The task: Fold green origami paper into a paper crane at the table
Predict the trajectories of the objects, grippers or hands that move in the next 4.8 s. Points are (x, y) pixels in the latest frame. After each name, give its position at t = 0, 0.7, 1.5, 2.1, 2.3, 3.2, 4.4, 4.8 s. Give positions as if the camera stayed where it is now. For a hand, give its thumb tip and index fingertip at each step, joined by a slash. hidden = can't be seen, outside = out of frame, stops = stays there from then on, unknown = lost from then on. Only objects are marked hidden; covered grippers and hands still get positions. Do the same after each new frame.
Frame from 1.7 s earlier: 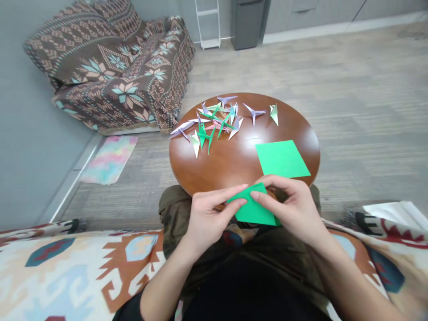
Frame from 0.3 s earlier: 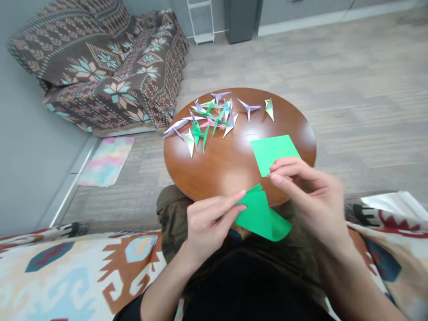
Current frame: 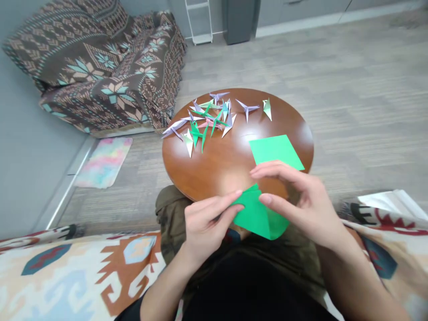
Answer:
folded green origami paper: (258, 213) (254, 212) (255, 213) (244, 210) (235, 204) (231, 205) (262, 191) (247, 199)
left hand: (242, 207)/(247, 192) (240, 205)/(237, 189) (242, 207)/(244, 191) (250, 204)/(240, 201) (247, 199)/(240, 206) (236, 202)/(231, 206) (216, 198)/(218, 201) (237, 204)/(245, 202)
right hand: (258, 194)/(255, 183) (258, 194)/(259, 197) (255, 184)/(252, 193) (243, 193)/(248, 200) (246, 199)/(250, 202) (253, 198)/(255, 199) (273, 185)/(278, 191) (255, 183)/(260, 192)

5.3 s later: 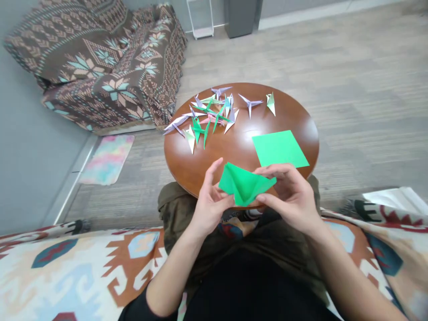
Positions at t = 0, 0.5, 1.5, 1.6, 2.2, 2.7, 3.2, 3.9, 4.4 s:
folded green origami paper: (244, 185) (247, 198) (239, 192) (240, 193) (244, 192) (241, 194) (241, 193) (245, 195) (245, 195)
left hand: (244, 196)/(224, 161) (254, 207)/(251, 197) (242, 192)/(238, 192) (245, 193)/(238, 181) (229, 183)/(241, 175) (225, 180)/(225, 169) (243, 191)/(234, 173) (246, 185)/(242, 183) (244, 184)/(242, 183)
right hand: (253, 197)/(260, 178) (243, 196)/(257, 186) (247, 198)/(248, 196) (247, 194)/(252, 191) (251, 191)/(257, 180) (249, 194)/(260, 195) (248, 196)/(261, 199) (249, 196)/(256, 200) (250, 196)/(259, 202)

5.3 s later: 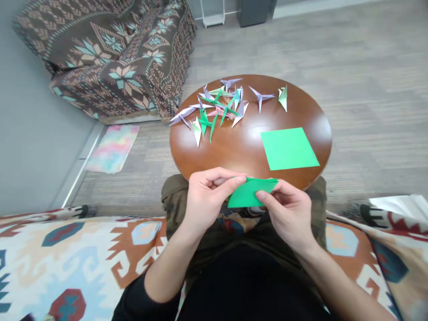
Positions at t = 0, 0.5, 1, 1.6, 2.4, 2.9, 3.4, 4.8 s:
folded green origami paper: (250, 192) (255, 189) (251, 192) (249, 195) (249, 202) (245, 206) (245, 206) (252, 196)
left hand: (247, 178)/(246, 178) (253, 184)/(248, 177) (249, 180)/(245, 182) (243, 177)/(244, 175) (246, 188)/(242, 187) (240, 193)/(247, 193) (252, 194)/(248, 185) (239, 177)/(237, 184)
right hand: (255, 192)/(261, 199) (258, 191)/(264, 194) (255, 194)/(255, 189) (254, 197)/(252, 191) (254, 202)/(257, 198) (256, 197)/(251, 204) (245, 197)/(254, 202) (252, 191)/(261, 183)

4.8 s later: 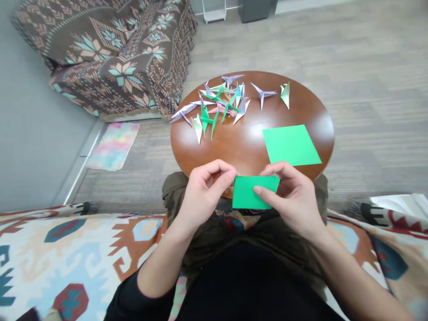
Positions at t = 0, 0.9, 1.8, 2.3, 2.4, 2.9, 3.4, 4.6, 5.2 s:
folded green origami paper: (254, 192) (263, 188) (249, 187) (236, 178) (236, 177) (248, 189) (259, 185) (256, 181) (247, 173)
left hand: (241, 172)/(239, 180) (253, 189)/(248, 187) (247, 190)/(241, 197) (235, 182)/(225, 189) (235, 181)/(225, 188) (247, 195)/(240, 200) (231, 181)/(232, 183) (240, 183)/(239, 188) (254, 180)/(252, 179)
right hand: (253, 187)/(263, 179) (248, 188)/(260, 171) (254, 192)/(256, 183) (267, 186)/(269, 181) (266, 184)/(267, 177) (250, 191)/(258, 200) (262, 187)/(266, 194) (267, 184)/(270, 189) (259, 180)/(258, 185)

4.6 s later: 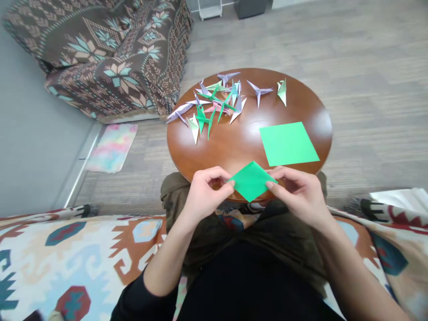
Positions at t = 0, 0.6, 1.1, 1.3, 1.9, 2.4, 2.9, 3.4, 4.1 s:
folded green origami paper: (252, 181) (243, 173) (238, 175) (236, 177) (239, 181) (239, 182) (245, 187) (247, 189) (247, 197)
left hand: (237, 184)/(235, 188) (251, 181)/(249, 179) (244, 181)/(242, 180) (243, 181)/(240, 183) (246, 188)/(243, 188) (244, 190)/(245, 189) (246, 195)/(250, 188) (243, 189)/(240, 190) (248, 189)/(239, 179)
right hand: (263, 184)/(267, 189) (256, 179)/(255, 184) (247, 184)/(247, 182) (245, 190)/(245, 185) (250, 186)/(252, 174) (248, 188)/(248, 176) (245, 195)/(253, 191) (250, 196)/(261, 181) (245, 192)/(249, 189)

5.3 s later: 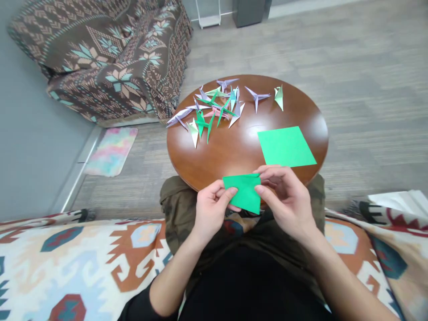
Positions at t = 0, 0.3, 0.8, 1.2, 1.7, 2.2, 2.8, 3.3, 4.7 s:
folded green origami paper: (243, 192) (242, 197) (243, 196) (251, 194) (254, 195) (258, 199) (260, 197) (260, 199) (253, 200)
left hand: (240, 186)/(238, 189) (235, 192)/(234, 195) (235, 193)/(235, 197) (238, 193)/(240, 196) (248, 196)/(243, 198) (254, 202)/(249, 199) (256, 200)/(249, 199) (255, 202)/(249, 201) (246, 197)/(242, 200)
right hand: (256, 187)/(261, 182) (260, 187)/(261, 192) (260, 186)/(256, 193) (259, 191)/(255, 187) (260, 193)/(255, 189) (261, 191)/(256, 189) (260, 186)/(262, 187) (258, 184)/(272, 193) (270, 184)/(267, 198)

